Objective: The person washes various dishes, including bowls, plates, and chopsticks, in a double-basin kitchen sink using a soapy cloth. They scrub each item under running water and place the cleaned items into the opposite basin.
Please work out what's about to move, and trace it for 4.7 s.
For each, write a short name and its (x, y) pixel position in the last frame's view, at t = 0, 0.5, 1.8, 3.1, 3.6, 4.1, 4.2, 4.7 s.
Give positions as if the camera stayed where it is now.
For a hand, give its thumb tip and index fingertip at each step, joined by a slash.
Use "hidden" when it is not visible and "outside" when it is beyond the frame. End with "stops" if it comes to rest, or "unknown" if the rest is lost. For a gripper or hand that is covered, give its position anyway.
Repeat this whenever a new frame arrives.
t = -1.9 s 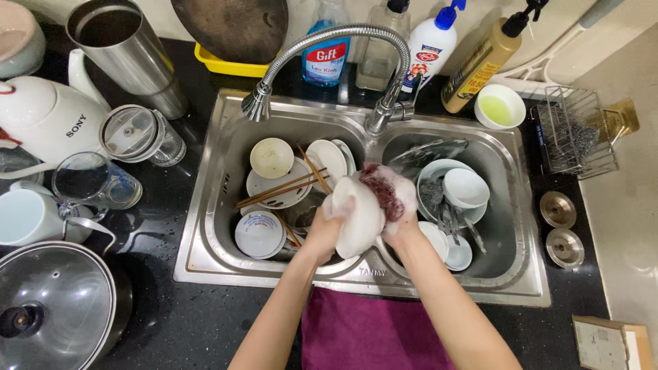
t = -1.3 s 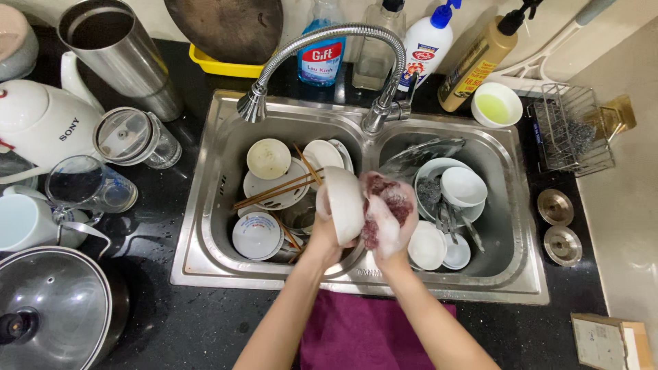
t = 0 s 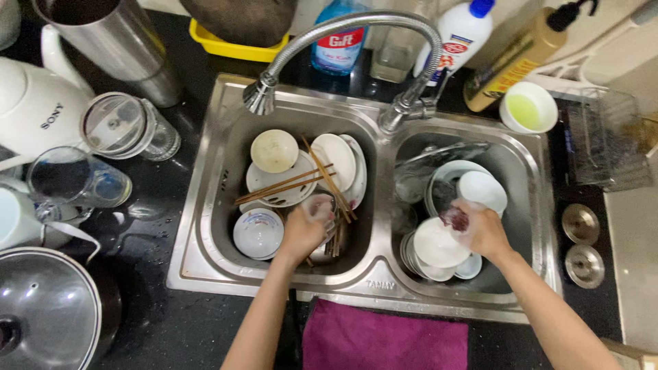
white ceramic bowl: (440, 243) (424, 252) (429, 250) stops
cream ceramic bowl: (275, 151) (275, 151) (295, 165) (325, 204) (327, 212) (335, 226) stops
dark red soapy dishcloth: (455, 218) (430, 237) (427, 222) (330, 205) (341, 195) (332, 200) (330, 204) (377, 195)
left hand: (326, 205)/(327, 200) (284, 182)/(271, 168) (285, 176)/(278, 150) (307, 197)/(307, 175) (321, 196)/(316, 173) (307, 201)/(308, 184) (312, 202)/(316, 187) (315, 202)/(319, 183)
right hand: (450, 228)/(451, 201) (434, 243)/(421, 224) (416, 234)/(422, 208) (328, 217)/(326, 191) (334, 194)/(342, 181) (331, 208)/(332, 192) (326, 209)/(326, 197) (353, 201)/(370, 177)

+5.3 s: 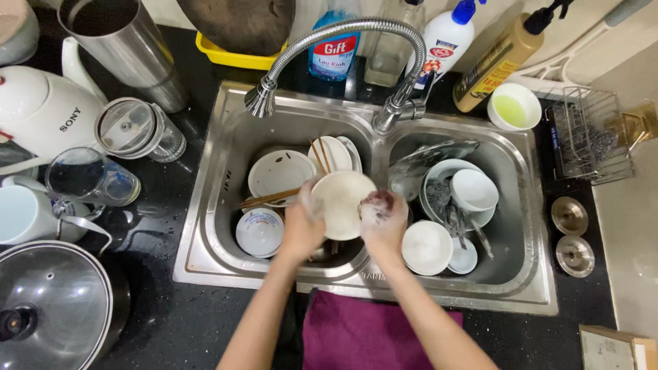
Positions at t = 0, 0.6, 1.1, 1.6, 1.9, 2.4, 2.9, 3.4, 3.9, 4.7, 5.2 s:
cream ceramic bowl: (342, 205) (350, 207) (369, 216) (342, 206) (335, 203) (334, 196) (356, 194) (343, 193) (339, 182) (364, 197) (365, 206)
dark red soapy dishcloth: (377, 206) (389, 206) (405, 216) (431, 250) stops
steel wool scrubber: (438, 192) (438, 192) (438, 192) (438, 192) (438, 192) (449, 189) (367, 191) (343, 184) (350, 173) (370, 207) (390, 170)
left hand: (320, 206)/(321, 178) (338, 193)/(341, 195) (352, 218)/(348, 193) (314, 192)/(323, 185) (308, 189)/(319, 182) (307, 187)/(313, 178) (336, 186)/(336, 170) (327, 177)/(328, 159) (330, 170)/(327, 149) (363, 199)/(355, 170) (344, 186)/(336, 168)
right hand: (363, 207)/(378, 195) (393, 203)/(380, 192) (394, 218)/(409, 209) (450, 221)/(449, 222) (445, 198)/(442, 193) (444, 193)/(452, 188) (372, 202)/(382, 189) (338, 192)/(340, 168) (336, 174)/(347, 157) (350, 202)/(359, 193) (411, 165)/(397, 142)

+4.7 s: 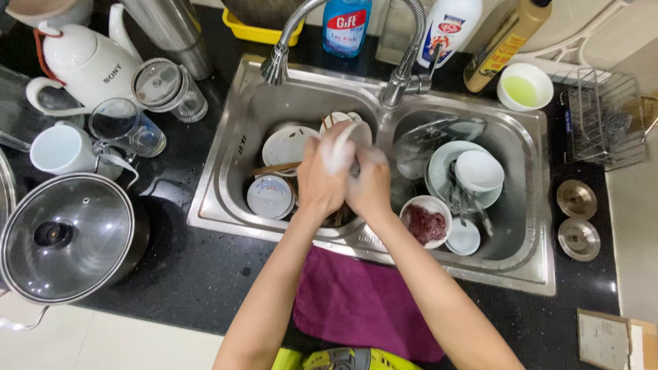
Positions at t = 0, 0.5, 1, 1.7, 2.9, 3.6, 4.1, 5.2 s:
cream ceramic bowl: (347, 149) (350, 161) (354, 142) (362, 145) (359, 154) (341, 153) (343, 155) (353, 154)
steel wool scrubber: (356, 164) (372, 125) (372, 123) (376, 156) (365, 151) (341, 159) (338, 159) (351, 163)
left hand: (344, 148)/(341, 126) (328, 137)/(327, 127) (361, 130)/(350, 106) (367, 146)/(354, 115) (348, 132)/(349, 122) (327, 132)/(328, 118) (323, 135)/(326, 125) (327, 138)/(334, 129)
right hand: (337, 159)/(346, 151) (390, 120)/(380, 100) (355, 131)/(372, 108) (364, 147)/(367, 142) (349, 165)/(380, 132) (334, 170)/(334, 146) (324, 164)/(322, 152) (334, 166)/(336, 153)

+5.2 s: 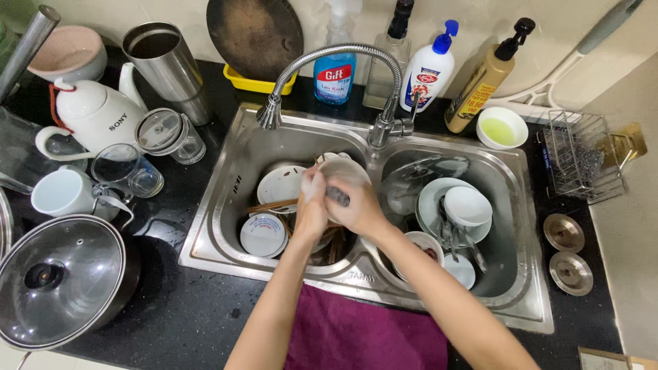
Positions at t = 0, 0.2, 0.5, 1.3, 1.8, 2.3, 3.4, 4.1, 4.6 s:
cream ceramic bowl: (341, 187) (345, 192) (354, 208) (348, 208) (353, 209) (347, 195) (360, 208) (356, 201) (342, 176)
steel wool scrubber: (338, 195) (350, 198) (362, 170) (358, 180) (359, 176) (358, 170) (372, 166) (379, 167) (395, 179)
left hand: (316, 173)/(324, 165) (321, 173)/(328, 166) (336, 180)/(341, 173) (339, 180)/(339, 171) (346, 181)/(343, 172) (343, 174)/(338, 161) (361, 191)/(361, 183) (354, 187)/(350, 175) (325, 173)/(324, 170)
right hand: (322, 199)/(324, 186) (344, 206)/(350, 204) (351, 182)/(355, 148) (350, 194)/(356, 151) (345, 188)/(348, 152) (347, 176)/(356, 153) (389, 156)/(355, 156) (394, 150)/(366, 149) (383, 181)/(395, 164)

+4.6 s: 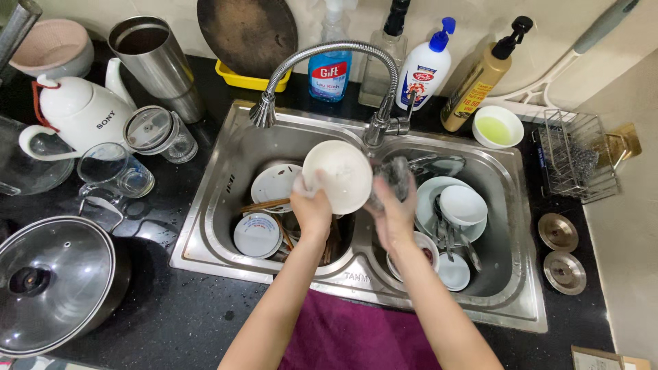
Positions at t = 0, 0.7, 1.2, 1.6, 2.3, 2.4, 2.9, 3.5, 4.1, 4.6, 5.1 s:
cream ceramic bowl: (337, 177) (351, 195) (343, 185) (336, 188) (336, 189) (338, 195) (329, 178) (334, 188) (331, 190) (325, 192) (323, 189)
steel wool scrubber: (392, 180) (370, 180) (348, 195) (346, 194) (343, 197) (343, 197) hidden hidden hidden (333, 189) (328, 186)
left hand: (321, 174)/(320, 171) (330, 169)/(340, 162) (330, 171)/(332, 153) (338, 185)/(335, 163) (339, 186)/(336, 162) (329, 180)/(331, 159) (326, 176)/(324, 153) (336, 186)/(331, 161) (332, 188)/(328, 163) (322, 187)/(315, 167) (318, 180)/(310, 163)
right hand: (379, 183)/(391, 165) (364, 186)/(375, 162) (335, 207)/(340, 172) (332, 195)/(340, 175) (325, 201)/(333, 193) (323, 202)/(315, 188) (323, 186)/(328, 180) (328, 201)/(342, 189) (328, 203)/(337, 181) (328, 199)/(336, 175) (317, 194)/(325, 167)

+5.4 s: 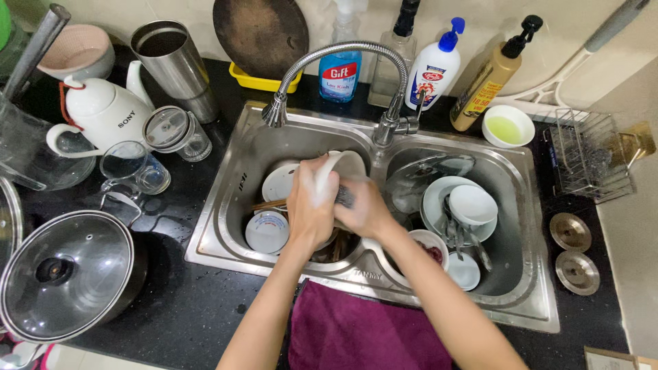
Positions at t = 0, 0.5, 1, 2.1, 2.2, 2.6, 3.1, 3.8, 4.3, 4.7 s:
cream ceramic bowl: (341, 183) (347, 191) (350, 190) (340, 187) (342, 184) (339, 175) (359, 193) (350, 183) (349, 188) (338, 187)
steel wool scrubber: (344, 195) (371, 171) (379, 196) (378, 185) (378, 190) (391, 180) (405, 180) (360, 190) (353, 189) (347, 187)
left hand: (333, 174)/(323, 159) (349, 182)/(349, 157) (324, 187)/(335, 163) (341, 176)/(351, 167) (340, 175)/(345, 166) (323, 178)/(320, 170) (339, 198)/(346, 176) (352, 179)/(346, 158) (344, 177)/(346, 158) (338, 179)/(338, 163)
right hand: (329, 205)/(330, 185) (353, 178)/(364, 148) (367, 193)/(375, 183) (391, 165)/(370, 159) (398, 172)/(380, 165) (366, 186)/(393, 166) (379, 191)/(391, 177) (345, 190)/(359, 164) (339, 189)/(333, 170) (336, 185)/(341, 170)

